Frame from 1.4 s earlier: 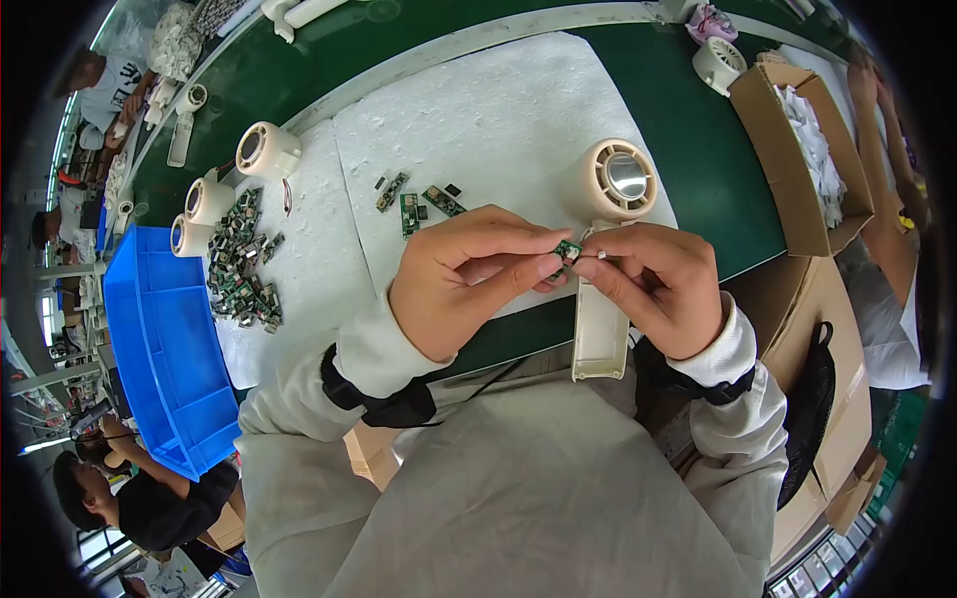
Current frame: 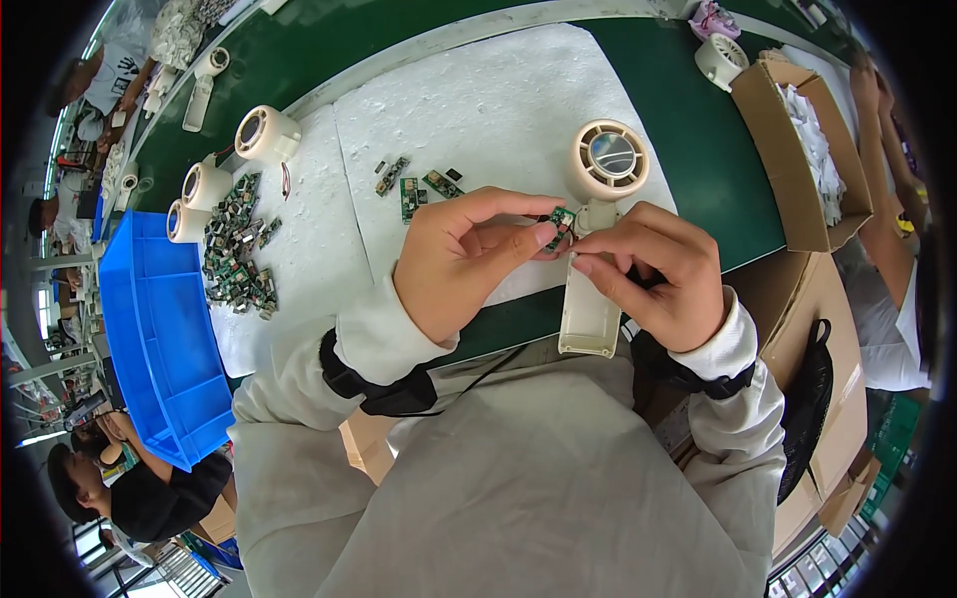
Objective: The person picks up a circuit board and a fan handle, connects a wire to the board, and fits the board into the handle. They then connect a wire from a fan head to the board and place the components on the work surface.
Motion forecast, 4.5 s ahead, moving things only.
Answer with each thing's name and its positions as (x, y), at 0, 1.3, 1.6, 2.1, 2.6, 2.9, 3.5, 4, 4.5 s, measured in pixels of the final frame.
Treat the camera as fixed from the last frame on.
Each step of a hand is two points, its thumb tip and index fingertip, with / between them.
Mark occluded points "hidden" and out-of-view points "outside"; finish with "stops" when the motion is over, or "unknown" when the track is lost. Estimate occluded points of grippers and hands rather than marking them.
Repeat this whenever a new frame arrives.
cream handheld fan housing: (598, 236) (603, 244) (612, 247) (655, 281) outside outside outside outside outside
small green circuit board: (559, 227) (572, 253) (575, 271) (576, 245) (417, 3) hidden hidden hidden hidden
cream handheld fan housing: hidden hidden outside outside outside outside outside outside (632, 172)
left hand: (540, 237)/(557, 210) (541, 268)/(570, 241) (544, 284)/(577, 261) (576, 285)/(603, 228) outside outside outside outside (591, 229)/(568, 188)
right hand: (591, 267)/(585, 249) (594, 269)/(600, 248) (592, 285)/(598, 258) (604, 264)/(606, 243) (673, 210)/(697, 141) (636, 227)/(660, 156) (637, 195)/(650, 138) (658, 196)/(673, 144) (634, 208)/(635, 156)

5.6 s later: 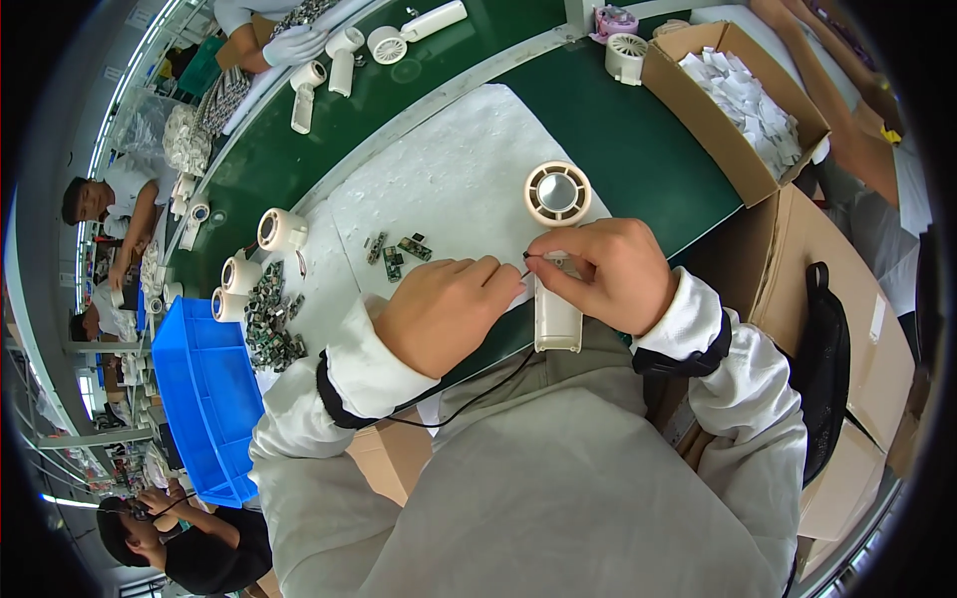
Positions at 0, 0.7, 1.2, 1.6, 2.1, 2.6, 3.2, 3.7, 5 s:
cream handheld fan housing: (558, 257) (564, 261) (564, 254) (552, 252) (555, 252) (544, 251) (548, 253) (536, 250) (536, 244)
small green circuit board: (416, 248) (430, 256) (526, 246) (514, 246) (531, 255) (529, 254) (536, 271) (529, 257) (538, 252)
left hand: (505, 290)/(496, 282) (424, 273)/(427, 249) (502, 256)/(508, 238) (502, 257)/(511, 226) (511, 270)/(529, 232) (509, 266)/(522, 236) (513, 282)/(532, 258) (511, 259)/(527, 238) (507, 268)/(529, 241)

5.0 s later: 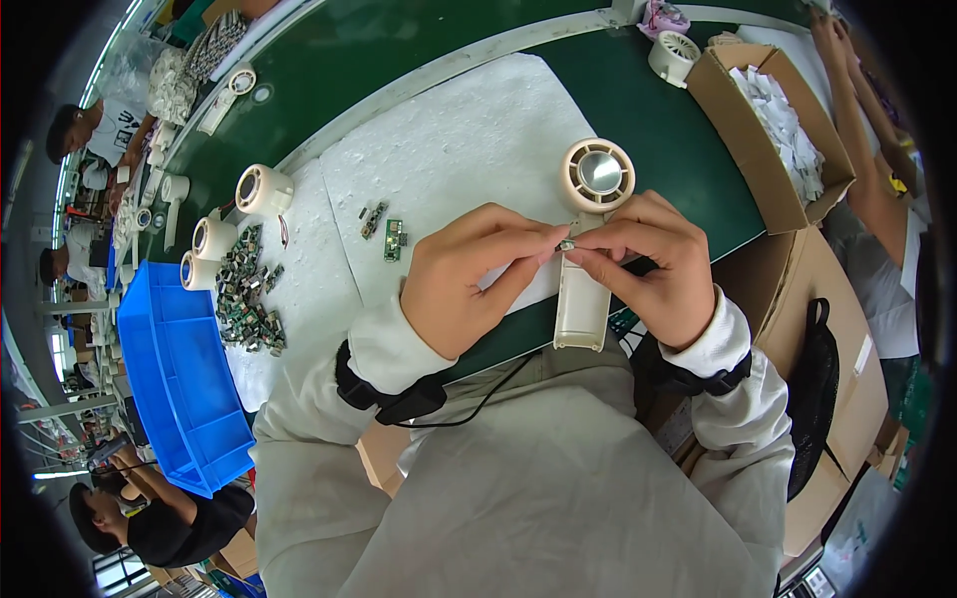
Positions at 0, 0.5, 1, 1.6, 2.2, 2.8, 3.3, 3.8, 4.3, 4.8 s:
cream handheld fan housing: (588, 244) (588, 240) (590, 243) (588, 246) (571, 212) outside stops
small green circuit board: (565, 245) (564, 242) (564, 243) (554, 239) (528, 196) hidden hidden hidden hidden hidden
left hand: (533, 260)/(564, 233) (537, 259)/(563, 230) (534, 259)/(561, 230) (537, 266)/(571, 230) (554, 233)/(550, 164) outside/(548, 41) (400, 88)/(652, 119) (401, 92)/(659, 122) (426, 87)/(663, 125) (450, 94)/(671, 142)
right hand: (584, 261)/(584, 241) (582, 263)/(585, 246) (587, 262)/(586, 245) (577, 263)/(577, 253) (615, 227)/(617, 213) (598, 264)/(596, 232) (578, 317)/(586, 265) (579, 316)/(594, 271) (582, 310)/(588, 275) (588, 308)/(593, 276)

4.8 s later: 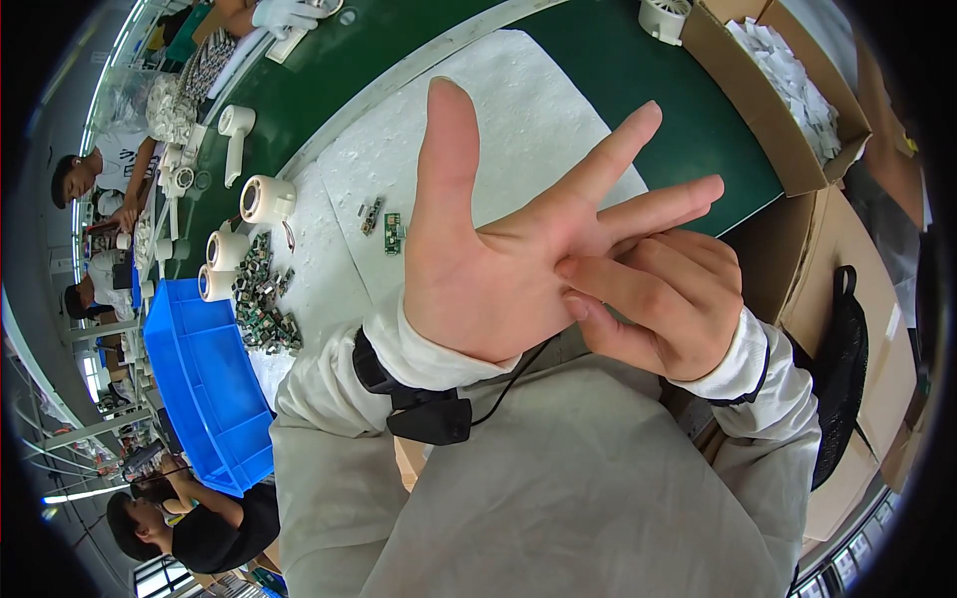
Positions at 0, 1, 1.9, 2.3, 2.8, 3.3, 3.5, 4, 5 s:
cream handheld fan housing: (236, 141) (236, 141) (236, 141) (236, 141) (236, 141) (236, 141) (289, 49) (399, 49) (544, 202)
right hand: (584, 295)/(579, 264) (594, 295)/(591, 267) (588, 296)/(579, 264) (596, 314)/(591, 296) (593, 275)/(593, 248) (603, 242)/(603, 233) (615, 207)/(622, 201) (603, 327)/(640, 276) (569, 276)/(583, 234)

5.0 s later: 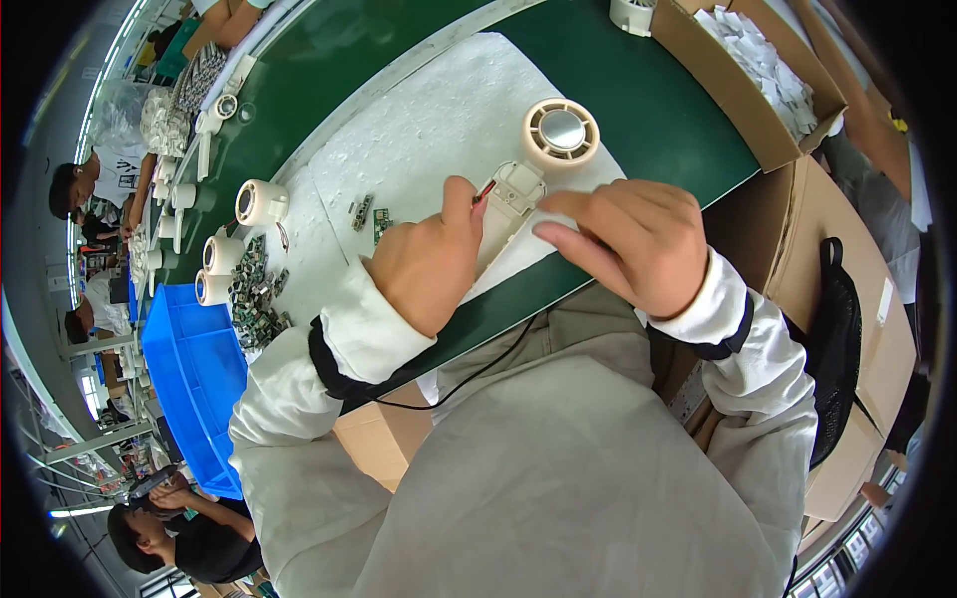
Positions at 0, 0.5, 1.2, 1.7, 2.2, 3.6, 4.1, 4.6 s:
cream handheld fan housing: (520, 187) (548, 225) (545, 225) (571, 171) (584, 133) (566, 140) (560, 156) (572, 159)
small green circuit board: (381, 224) (381, 224) (432, 220) (473, 219) (542, 160) (543, 150) (566, 152) (568, 160)
left hand: (484, 224)/(458, 229) (504, 241)/(478, 243) (404, 219)/(386, 209) (460, 228)/(468, 191) (535, 168)/(547, 136) (531, 149)/(542, 127) (539, 165)/(556, 136) (548, 173)/(568, 144)
right hand: (547, 253)/(558, 211) (541, 241)/(525, 217) (539, 245)/(535, 233) (582, 198)/(577, 180) (583, 170)/(578, 150) (579, 159)/(570, 141) (592, 165)/(586, 148) (599, 177)/(594, 161)

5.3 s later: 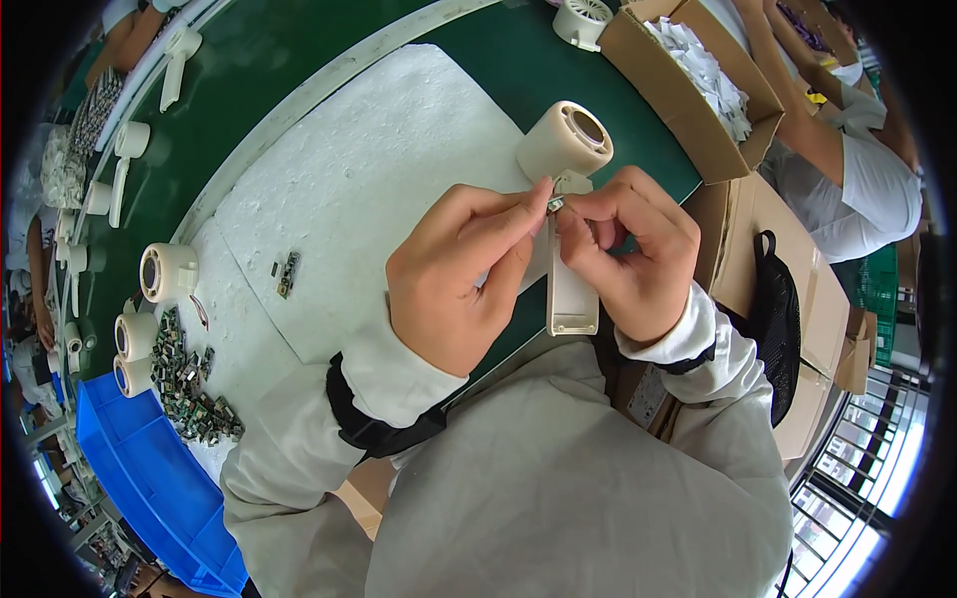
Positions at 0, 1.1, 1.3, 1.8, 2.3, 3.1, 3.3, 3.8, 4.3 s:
cream handheld fan housing: (570, 218) (565, 234) (579, 234) (672, 281) outside outside stops
small green circuit board: (553, 205) (532, 195) (528, 203) (555, 221) hidden hidden hidden hidden hidden
cream handheld fan housing: (178, 64) (178, 64) (178, 64) (178, 64) (178, 64) outside outside (529, 316) (501, 434)
left hand: (525, 233)/(550, 190) (510, 216)/(527, 167) (514, 218)/(526, 171) (574, 260)/(567, 179) outside (250, 18)/(226, 28) (253, 17)/(248, 37) (441, 305)/(430, 270) (441, 304)/(431, 283)
right hand: (564, 230)/(567, 216) (548, 220)/(547, 200) (552, 225)/(550, 206) (597, 225)/(593, 203) (575, 245)/(565, 233) (538, 280)/(540, 270) (554, 278)/(550, 268) (532, 293)/(511, 241) (493, 310)/(473, 282)

